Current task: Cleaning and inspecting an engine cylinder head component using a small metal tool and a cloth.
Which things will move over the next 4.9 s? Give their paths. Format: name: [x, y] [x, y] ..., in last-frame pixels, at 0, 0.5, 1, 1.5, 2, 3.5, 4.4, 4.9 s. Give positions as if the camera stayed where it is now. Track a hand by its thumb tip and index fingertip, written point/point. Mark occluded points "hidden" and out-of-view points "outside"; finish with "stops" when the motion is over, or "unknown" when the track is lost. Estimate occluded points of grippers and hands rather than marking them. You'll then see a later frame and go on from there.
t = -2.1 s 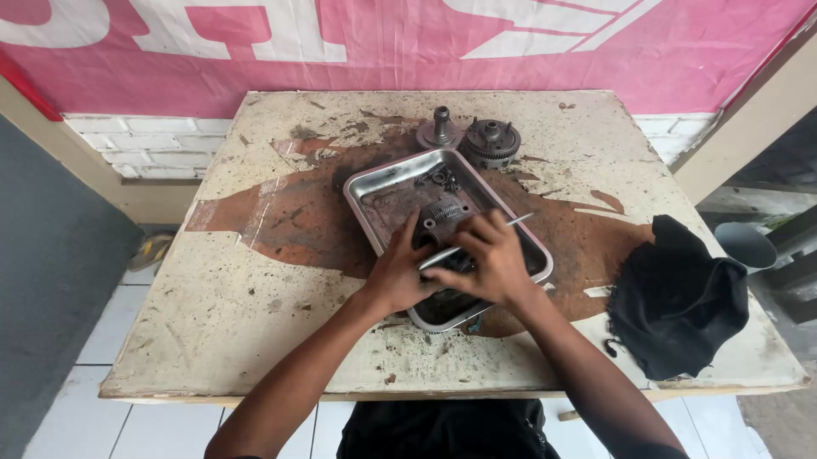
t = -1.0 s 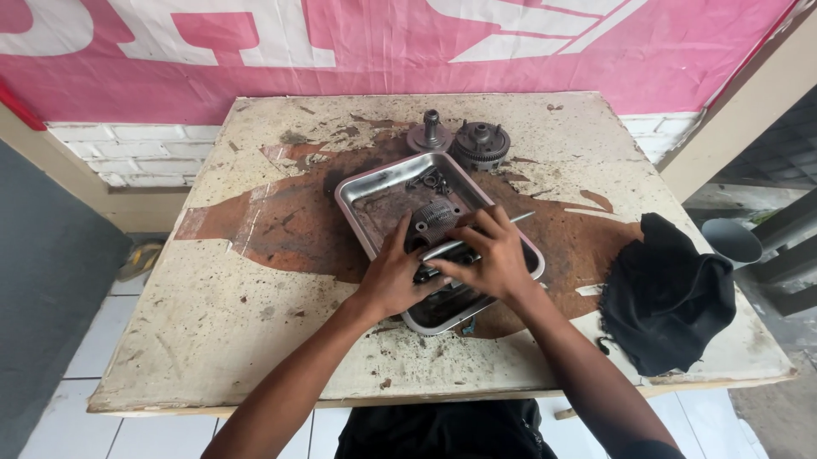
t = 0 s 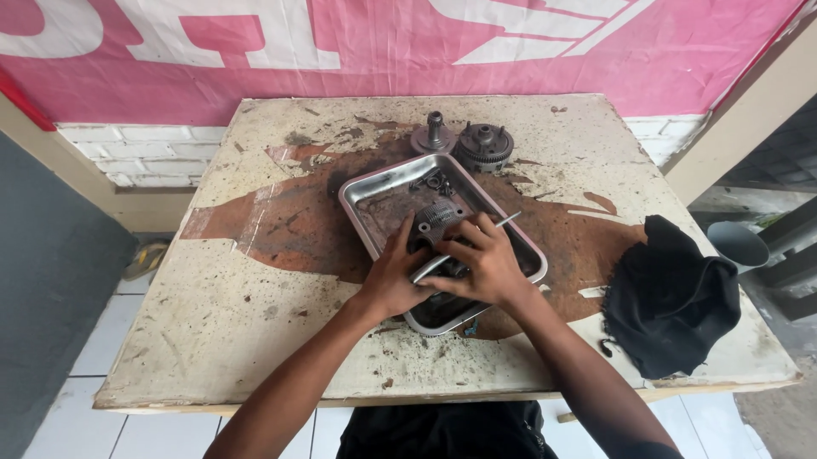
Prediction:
slim silver metal tool: [465, 246] [478, 238] [476, 237] [476, 238] [471, 240] [481, 236] [500, 222] [500, 223]
right hand: [422, 279]/[439, 252] [432, 269]/[450, 244] [431, 271]/[447, 244] [433, 269]/[449, 244] [424, 272]/[443, 245] [435, 263]/[454, 239] [457, 245]/[477, 225] [460, 248]/[479, 228]

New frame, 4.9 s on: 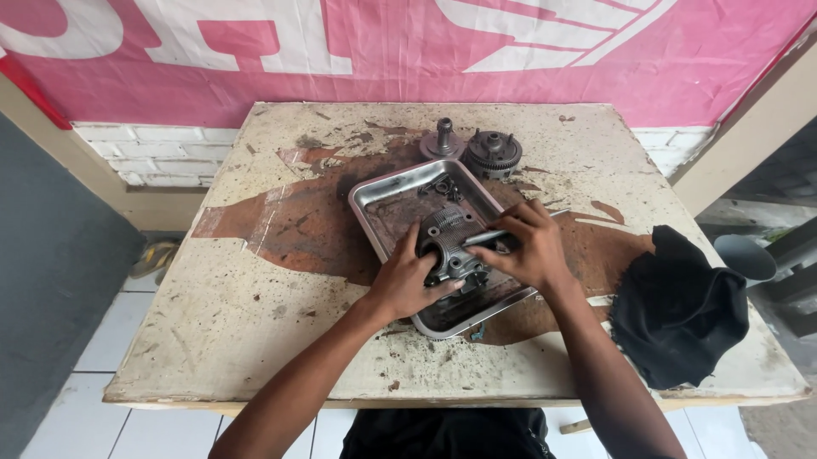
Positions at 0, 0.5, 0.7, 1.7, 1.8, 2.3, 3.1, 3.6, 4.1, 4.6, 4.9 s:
slim silver metal tool: [512, 228] [511, 229] [483, 247] [490, 243] [475, 249] [484, 243] [515, 224] [526, 220] [515, 228] [512, 229] [482, 245]
left hand: [462, 279]/[441, 254] [462, 280]/[441, 254] [464, 279]/[445, 252] [461, 281]/[439, 258] [456, 277]/[441, 257] [458, 280]/[441, 254] [460, 279]/[440, 253] [462, 280]/[441, 253] [459, 281]/[441, 253] [460, 281]/[440, 253] [463, 278]/[431, 220]
right hand: [471, 251]/[490, 232] [470, 251]/[489, 232] [437, 280]/[456, 254] [448, 276]/[465, 249] [431, 283]/[448, 257] [438, 274]/[456, 249] [475, 246]/[491, 226] [482, 237]/[509, 221] [468, 245]/[497, 228] [466, 248]/[491, 232] [433, 268]/[461, 248]

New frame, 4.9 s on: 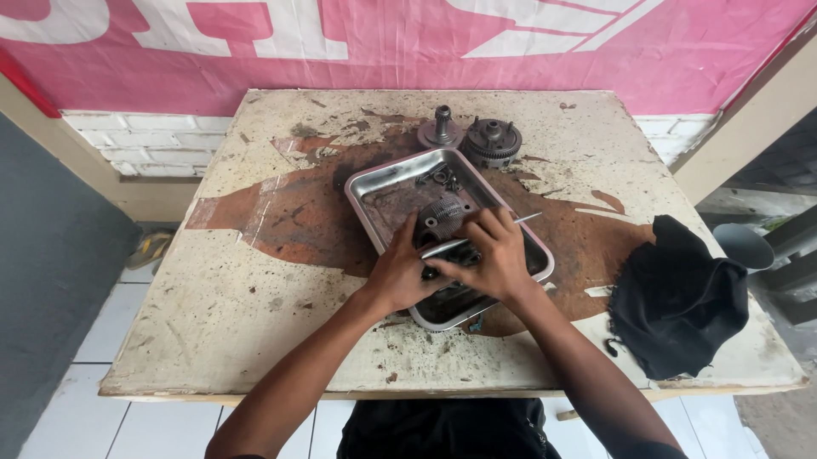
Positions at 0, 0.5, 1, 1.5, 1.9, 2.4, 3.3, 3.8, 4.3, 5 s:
slim silver metal tool: [479, 235] [479, 234] [480, 234] [486, 231] [508, 220] [518, 215] [499, 223] [496, 227] [491, 231] [516, 216]
left hand: [461, 268]/[427, 210] [463, 265]/[432, 217] [463, 265]/[430, 212] [456, 268]/[436, 244] [456, 273]/[434, 247] [455, 274]/[434, 247] [457, 274]/[436, 247] [457, 275]/[437, 246] [462, 278]/[439, 246] [457, 285]/[435, 246]
right hand: [429, 259]/[458, 238] [430, 256]/[460, 237] [431, 259]/[458, 238] [437, 254]/[462, 233] [466, 239]/[489, 221] [471, 233]/[495, 216] [454, 245]/[476, 226] [449, 250]/[469, 229] [444, 253]/[464, 233] [470, 234]/[493, 216]

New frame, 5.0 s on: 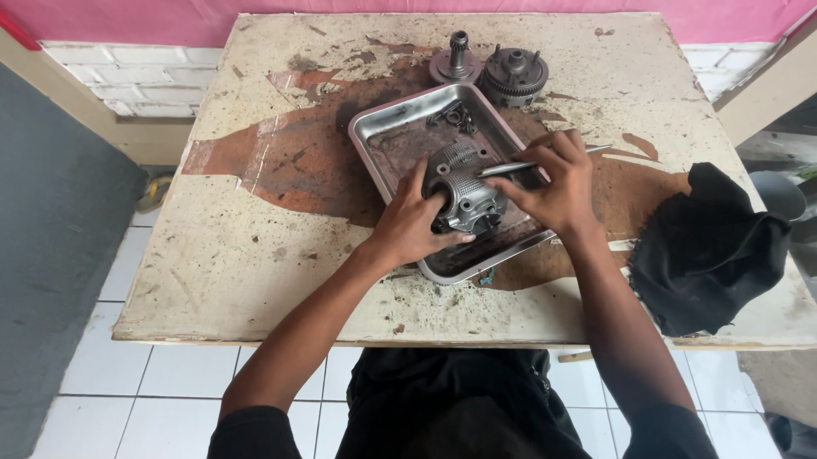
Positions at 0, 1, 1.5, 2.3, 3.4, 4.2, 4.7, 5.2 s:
slim silver metal tool: [541, 161] [540, 161] [538, 159] [497, 186] [497, 186] [532, 166] [532, 163] [523, 171]
right hand: [488, 180]/[515, 161] [489, 179]/[514, 161] [487, 179]/[514, 162] [443, 218]/[469, 189] [444, 215]/[468, 191] [483, 194]/[510, 171] [483, 191]/[509, 169] [473, 202]/[498, 176]

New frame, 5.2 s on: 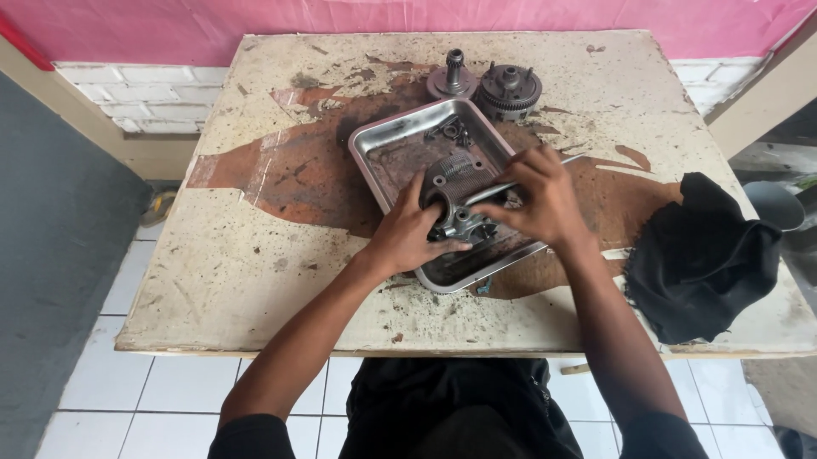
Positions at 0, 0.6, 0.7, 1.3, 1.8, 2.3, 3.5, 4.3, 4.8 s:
slim silver metal tool: [521, 180] [532, 173] [531, 175] [502, 191] [508, 190] [509, 189] [501, 194] [533, 176] [525, 181]
left hand: [471, 241]/[446, 204] [472, 248]/[447, 205] [471, 245]/[446, 205] [472, 246]/[448, 201] [475, 258]/[446, 202] [476, 258]/[448, 203] [473, 242]/[447, 204] stops
right hand: [472, 210]/[496, 185] [482, 193]/[512, 172] [478, 197]/[506, 177] [453, 216]/[480, 192] [456, 214]/[486, 189] [458, 215]/[488, 188] [452, 220]/[479, 195] [478, 197]/[509, 178] [472, 207]/[502, 184]

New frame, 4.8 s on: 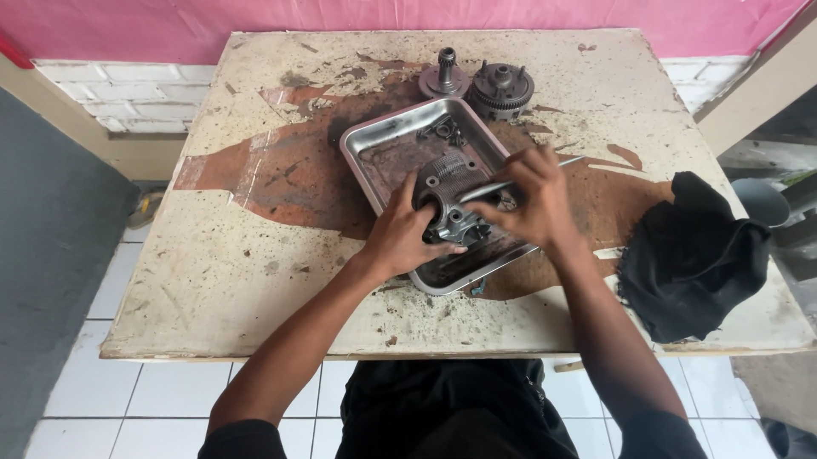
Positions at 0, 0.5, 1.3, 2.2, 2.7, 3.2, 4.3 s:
slim silver metal tool: [518, 180] [514, 181] [514, 176] [490, 190] stops
left hand: [464, 243]/[441, 202] [465, 247]/[440, 203] [467, 245]/[438, 199] [468, 244]/[442, 194] [467, 241]/[427, 166] [470, 246]/[437, 177] [464, 240]/[439, 204]
right hand: [465, 207]/[495, 184] [462, 204]/[489, 182] [463, 202]/[489, 179] [435, 217]/[466, 194] [431, 222]/[462, 197] [436, 216]/[462, 197] [440, 212]/[461, 191]

